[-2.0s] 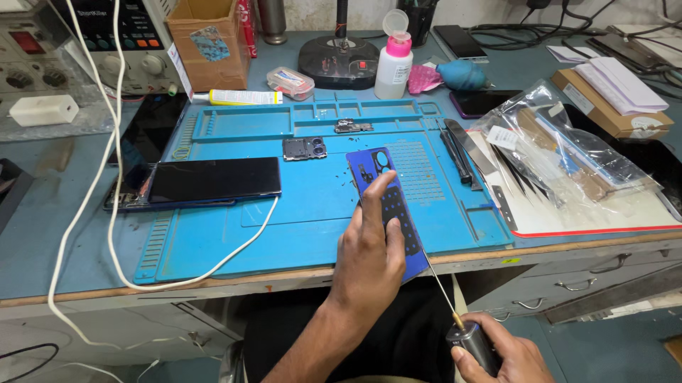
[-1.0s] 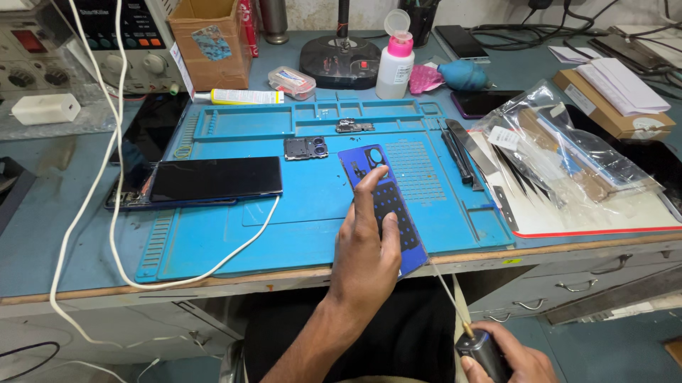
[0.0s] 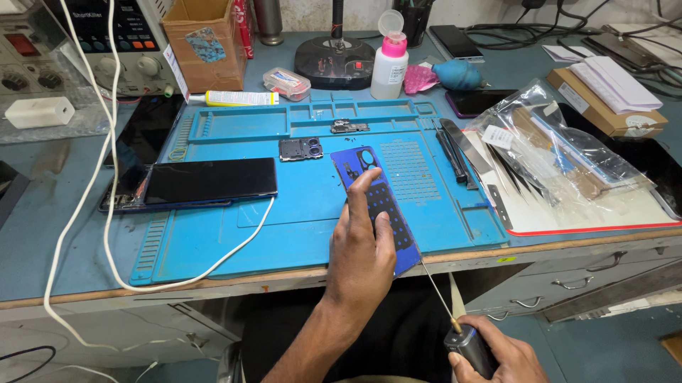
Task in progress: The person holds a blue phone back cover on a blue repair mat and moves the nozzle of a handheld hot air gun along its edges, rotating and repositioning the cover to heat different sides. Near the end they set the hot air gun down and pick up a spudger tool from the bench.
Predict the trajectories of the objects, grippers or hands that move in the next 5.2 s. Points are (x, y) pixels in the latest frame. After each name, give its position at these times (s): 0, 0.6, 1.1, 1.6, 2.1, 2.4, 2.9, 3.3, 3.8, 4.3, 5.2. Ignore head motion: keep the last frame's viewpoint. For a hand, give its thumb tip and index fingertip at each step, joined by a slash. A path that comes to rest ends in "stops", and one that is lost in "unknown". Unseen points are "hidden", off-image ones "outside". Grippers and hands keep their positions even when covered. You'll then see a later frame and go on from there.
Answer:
blue phone back cover: (376, 214) (374, 214) (374, 215) (371, 214) (368, 213) (366, 212) (359, 210) stops
dark handheld tool with long thin metal tip: (468, 346) (462, 349) (458, 352) (451, 353) (447, 354) (447, 356) (447, 354) (446, 354) (446, 357) (448, 352) (448, 351)
left hand: (383, 216)/(373, 169) (381, 216)/(370, 169) (381, 216)/(369, 170) (379, 212)/(365, 167) (376, 210)/(361, 166) (375, 210)/(360, 168) (365, 211)/(352, 170) (367, 210)/(354, 168) (365, 210)/(352, 168) (369, 211)/(353, 170) (368, 215)/(355, 174)
right hand: (451, 356)/(458, 319) (444, 357)/(453, 319) (441, 361)/(450, 321) (433, 362)/(444, 321) (429, 363)/(439, 322) (426, 363)/(437, 326) (426, 362)/(438, 324) (423, 364)/(435, 325) (423, 369)/(434, 328) (425, 362)/(437, 321) (428, 362)/(437, 320)

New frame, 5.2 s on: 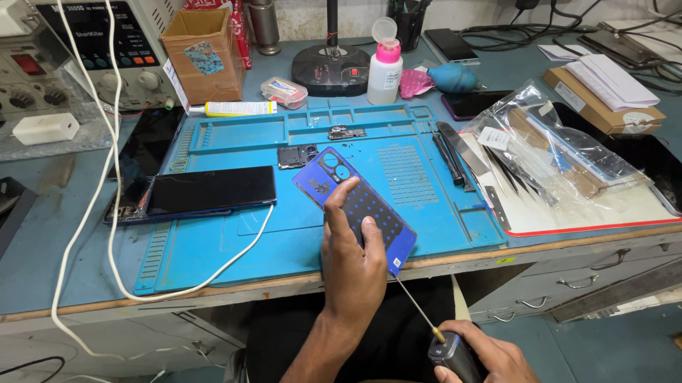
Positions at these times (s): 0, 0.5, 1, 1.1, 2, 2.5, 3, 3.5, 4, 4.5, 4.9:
blue phone back cover: (356, 215) (357, 214) (370, 224) (377, 241) (373, 252) stops
dark handheld tool with long thin metal tip: (453, 353) (455, 348) (509, 322) (519, 317) (523, 316) (520, 314) (503, 289) (500, 284) (506, 279) (532, 266) (522, 265)
left hand: (367, 219)/(353, 179) (371, 217)/(353, 177) (399, 264)/(353, 206) (410, 280)/(359, 217) (420, 362)/(389, 279) (436, 254)/(432, 250) (437, 231)/(437, 223) (403, 246)/(408, 242) (397, 244)/(389, 241) (345, 180)/(337, 193) (358, 195)/(350, 186)
right hand: (434, 366)/(441, 323) (440, 361)/(444, 315) (501, 337)/(505, 304) (505, 332)/(506, 293) (511, 327)/(516, 295) (507, 328)/(508, 292) (486, 307)/(489, 269) (483, 309)/(485, 264) (497, 305)/(487, 261) (514, 293)/(503, 246) (506, 288)/(507, 252)

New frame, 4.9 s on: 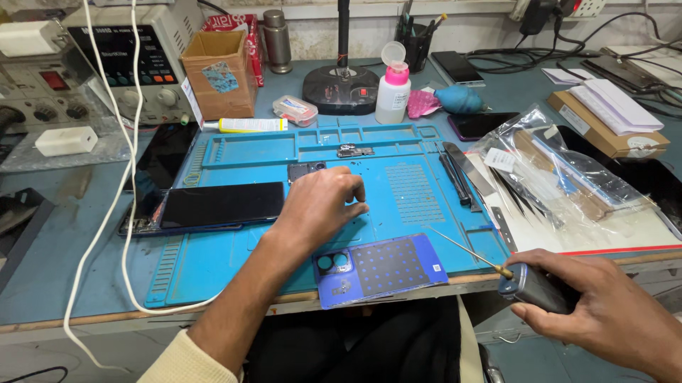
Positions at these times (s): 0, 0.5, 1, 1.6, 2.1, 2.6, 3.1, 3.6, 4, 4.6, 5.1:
dark handheld tool with long thin metal tip: (529, 286) (540, 334) (536, 354) (531, 361) (512, 365) (500, 367) (505, 355) (530, 364) (527, 368) (524, 374) (533, 366)
left hand: (364, 211)/(356, 202) (413, 285)/(414, 235) (411, 280)/(417, 233) (411, 278)/(416, 234) (411, 278)/(415, 235) (408, 266)/(419, 236) (408, 287)/(409, 282) (349, 215)/(366, 193) (404, 272)/(406, 231) stops
right hand: (513, 309)/(513, 272) (523, 353)/(520, 313) (521, 372)/(528, 331) (521, 381)/(528, 330) (499, 381)/(507, 333) outside/(491, 343) (491, 376)/(494, 326) (514, 381)/(518, 335) outside/(520, 337) outside/(521, 340) outside/(532, 338)

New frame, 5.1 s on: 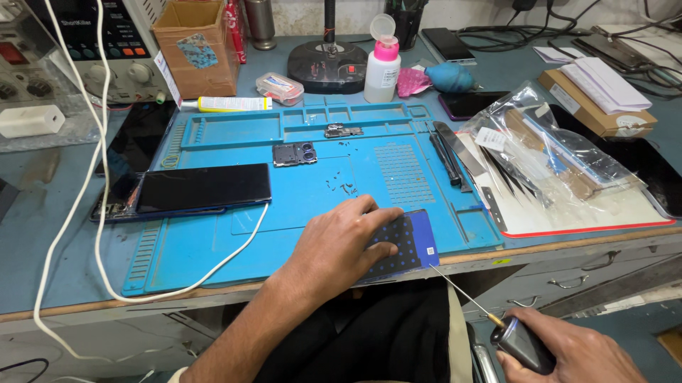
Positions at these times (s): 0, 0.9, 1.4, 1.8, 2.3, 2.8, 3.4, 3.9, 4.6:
dark handheld tool with long thin metal tip: (518, 342) (498, 348) (488, 348) (482, 347) (473, 351) (515, 334) (516, 327) (511, 319) (515, 325)
left hand: (393, 252)/(396, 213) (393, 251)/(392, 215) (394, 251)/(392, 214) (394, 251)/(390, 215) (393, 250)/(392, 214) (425, 292)/(416, 260) (414, 264)/(405, 256) (405, 259)/(407, 254) (346, 195)/(363, 180)
right hand: (509, 361)/(517, 316) (487, 363)/(496, 318) (477, 363)/(485, 316) (470, 361)/(479, 313) (457, 364)/(467, 313) (497, 350)/(506, 313) (494, 340)/(507, 302) (494, 341)/(495, 291) (498, 346)/(498, 298)

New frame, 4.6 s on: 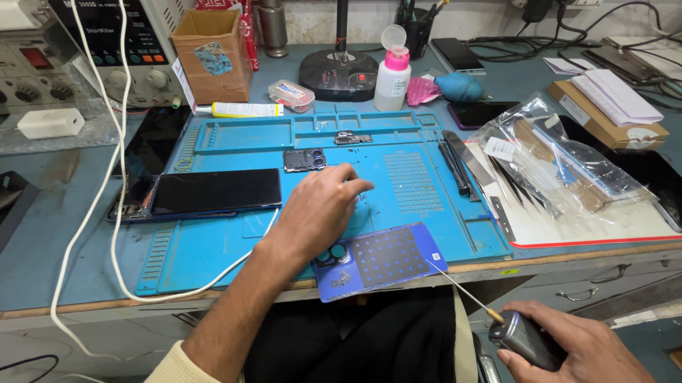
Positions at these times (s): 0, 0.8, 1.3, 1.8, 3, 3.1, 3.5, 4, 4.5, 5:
blue phone back cover: (378, 262) (385, 247) stops
dark handheld tool with long thin metal tip: (522, 337) (537, 334) (548, 313) (540, 305) (542, 304) (544, 303) (543, 304) (533, 306) (511, 310) (495, 316)
left hand: (354, 201)/(371, 187) (365, 295)/(388, 224) (367, 302)/(392, 228) (368, 296)/(389, 223) stops
right hand: (504, 358)/(505, 309) (532, 356)/(525, 304) (544, 336)/(537, 285) (532, 328)/(522, 278) (535, 326)/(522, 272) (538, 326)/(528, 274) (533, 325)/(523, 272) (525, 328)/(521, 278) (507, 335)/(501, 283) (489, 342)/(487, 287)

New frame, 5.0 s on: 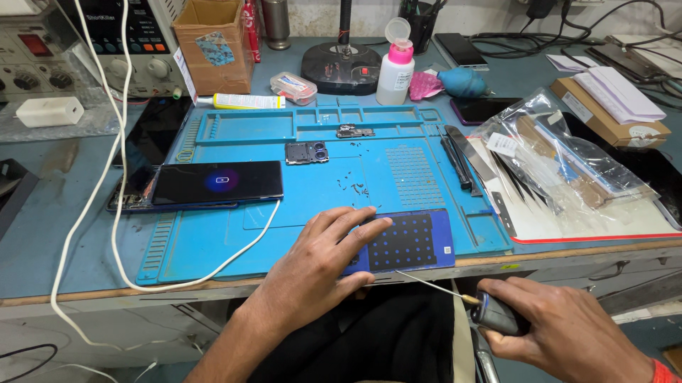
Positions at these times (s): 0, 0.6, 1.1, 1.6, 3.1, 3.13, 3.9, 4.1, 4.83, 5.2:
dark handheld tool with long thin metal tip: (493, 312) (476, 325) (522, 322) (524, 316) (498, 325) (498, 325) (522, 318) (529, 314) (523, 311) (545, 293)
left hand: (371, 286)/(387, 219) (370, 284)/(385, 219) (373, 285)/(387, 222) (377, 286)/(389, 220) (374, 285)/(382, 219) (374, 285)/(382, 220) (375, 283)/(383, 219) (374, 284)/(383, 219) (374, 275)/(384, 213) (374, 279)/(381, 204)
right hand: (487, 337)/(485, 283) (479, 354)/(471, 304) (510, 342)/(511, 297) (513, 337)/(519, 294) (487, 343)/(495, 302) (487, 343)/(493, 302) (511, 336)/(514, 292) (523, 333)/(522, 292) (511, 329)/(513, 282) (539, 316)/(524, 265)

